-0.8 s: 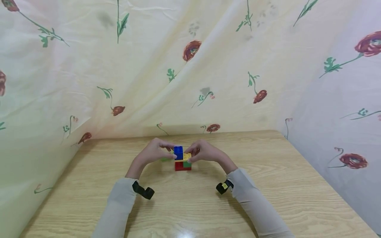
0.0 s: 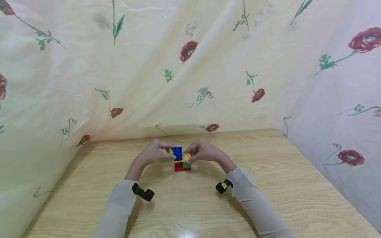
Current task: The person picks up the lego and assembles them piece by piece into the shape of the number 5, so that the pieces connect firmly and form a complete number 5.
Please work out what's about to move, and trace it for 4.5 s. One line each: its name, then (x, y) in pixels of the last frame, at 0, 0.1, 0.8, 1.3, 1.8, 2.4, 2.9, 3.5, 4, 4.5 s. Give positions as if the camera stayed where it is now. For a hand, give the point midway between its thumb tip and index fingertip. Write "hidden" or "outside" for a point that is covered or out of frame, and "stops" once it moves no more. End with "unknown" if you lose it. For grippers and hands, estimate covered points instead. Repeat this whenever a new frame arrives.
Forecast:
left hand: (183, 153) (183, 153) (183, 154) (183, 154) (182, 154) (183, 153) (177, 145) (170, 155) (171, 157) (168, 154)

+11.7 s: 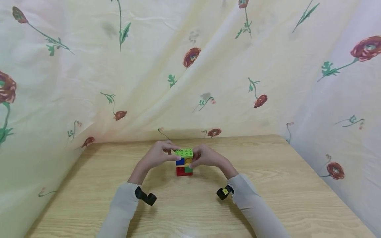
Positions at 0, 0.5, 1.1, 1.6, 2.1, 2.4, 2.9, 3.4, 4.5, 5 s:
multicolored lego brick stack: (185, 166) (185, 166) (184, 166) (185, 166) (184, 166) (184, 166) (184, 166) (184, 164) (184, 158) (185, 158)
lime green lego plate: (185, 153) (185, 153) (184, 153) (185, 153) (184, 153) (184, 153) (184, 153) (184, 149) (183, 141) (184, 142)
left hand: (188, 154) (187, 155) (187, 155) (187, 155) (188, 155) (187, 154) (186, 155) (185, 152) (183, 141) (184, 143)
right hand: (196, 164) (196, 165) (196, 165) (196, 165) (195, 164) (195, 164) (195, 163) (195, 161) (194, 152) (195, 152)

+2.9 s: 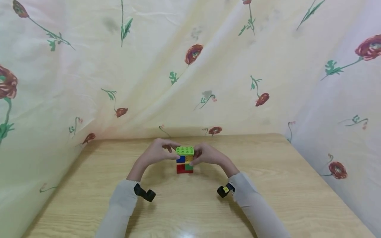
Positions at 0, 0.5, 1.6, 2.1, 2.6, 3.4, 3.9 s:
multicolored lego brick stack: (185, 164) (185, 162) (184, 156) (186, 156) (186, 159) stops
lime green lego plate: (185, 151) (185, 147) (184, 139) (185, 140) (186, 143) (187, 145) (185, 147)
left hand: (187, 153) (186, 150) (184, 139) (185, 141) (186, 143) (186, 145) (186, 148)
right hand: (195, 161) (196, 160) (195, 150) (196, 151) (197, 154) stops

